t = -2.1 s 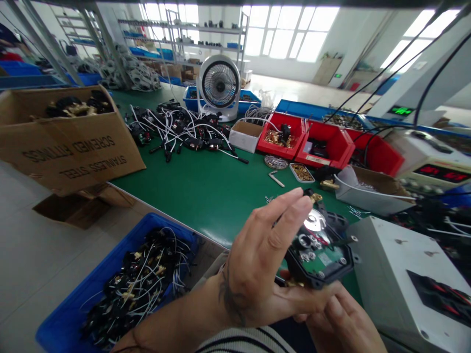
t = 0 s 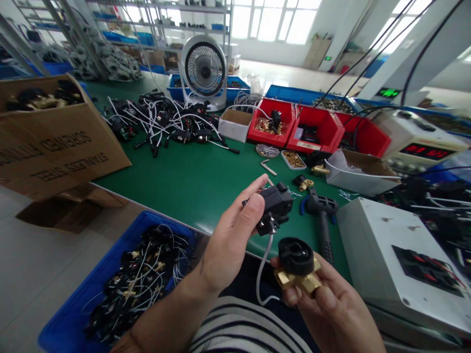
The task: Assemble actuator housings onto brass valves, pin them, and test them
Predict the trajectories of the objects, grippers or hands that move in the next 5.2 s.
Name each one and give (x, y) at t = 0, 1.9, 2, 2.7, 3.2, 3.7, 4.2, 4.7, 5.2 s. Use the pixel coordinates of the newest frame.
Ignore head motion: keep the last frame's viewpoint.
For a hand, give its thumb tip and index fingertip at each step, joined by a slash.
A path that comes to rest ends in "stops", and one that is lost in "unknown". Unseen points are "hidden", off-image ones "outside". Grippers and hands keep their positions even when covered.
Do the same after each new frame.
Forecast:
black actuator housing with white cable: (272, 208) (293, 226) (273, 217) (264, 215) (260, 213) (263, 213) (273, 213) (282, 219) (277, 223)
brass valve with black collar: (297, 269) (304, 260) (282, 240) (270, 234) (267, 230) (270, 232) (282, 238) (294, 251) (285, 251)
small metal pin: hidden hidden hidden hidden hidden hidden (296, 205) (291, 227) (281, 228)
left hand: (258, 193)/(268, 177) (313, 279)/(290, 216) (289, 251)/(271, 210) (274, 242)/(264, 210) (274, 237)/(259, 206) (276, 240)/(261, 204) (288, 250)/(265, 199) (300, 262)/(277, 202) (290, 262)/(277, 208)
right hand: (321, 280)/(291, 249) (350, 202)/(317, 200) (354, 194)/(355, 190) (294, 192)/(296, 189) (296, 186)/(297, 185) (286, 190)/(288, 187) (304, 202)/(298, 200) (303, 223)/(301, 226) (292, 222)/(290, 231)

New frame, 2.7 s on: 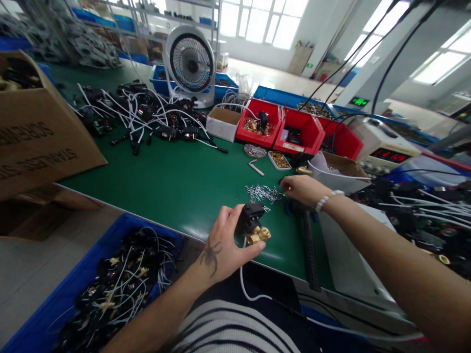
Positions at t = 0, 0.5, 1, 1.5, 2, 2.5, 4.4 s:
black actuator housing with white cable: (252, 216) (248, 214) (251, 214) (261, 215) (270, 221) (265, 225) (252, 219)
brass valve with black collar: (258, 235) (255, 231) (258, 233) (270, 240) (281, 253) (273, 253) (257, 238)
black rubber mallet: (308, 235) (308, 235) (308, 235) (308, 235) (308, 235) (308, 235) (294, 237)
small metal pin: hidden hidden hidden (284, 207) (280, 230) (269, 231) hidden
left hand: (261, 243)/(252, 211) (262, 238)/(248, 207) (263, 241)/(249, 205) (276, 252)/(253, 200) (287, 264)/(265, 204) (278, 264)/(265, 210) (264, 250)/(255, 209)
right hand: (280, 192)/(282, 189) (282, 186)/(283, 185) (273, 190)/(274, 187) (291, 205)/(286, 202) (291, 226)/(288, 229) (280, 225)/(278, 234) (301, 253)/(321, 289)

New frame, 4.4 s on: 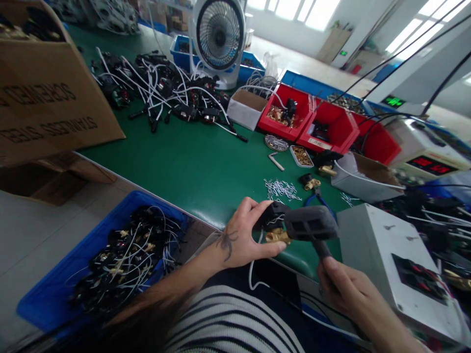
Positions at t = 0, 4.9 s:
black actuator housing with white cable: (274, 215) (284, 223)
brass valve with black collar: (277, 235) (288, 246)
left hand: (285, 248)/(278, 204) (296, 258)/(289, 212)

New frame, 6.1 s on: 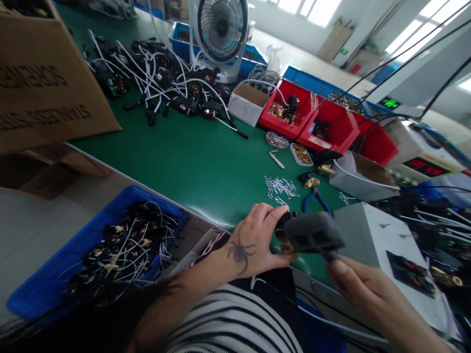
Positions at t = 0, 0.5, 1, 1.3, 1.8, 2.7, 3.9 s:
black actuator housing with white cable: (285, 222) (277, 223) (287, 219) (285, 219) (287, 220) (287, 214) (355, 240)
brass valve with black collar: (287, 246) (291, 244) (291, 242) (288, 243) (291, 243) (292, 237) (348, 283)
black rubber mallet: (322, 245) (308, 226) (389, 239) (326, 243) (387, 245) (357, 226) (372, 221)
left hand: (295, 256)/(289, 210) (297, 252)/(287, 219) (295, 252)/(282, 227) (296, 252)/(282, 228) (296, 251)/(281, 227) (294, 246)/(281, 220) (346, 260)/(350, 247)
right hand: (326, 261)/(331, 286) (295, 250)/(297, 249) (378, 250)/(350, 257) (340, 262)/(344, 287) (345, 257)/(345, 288) (338, 243)/(336, 234) (360, 256)/(358, 228)

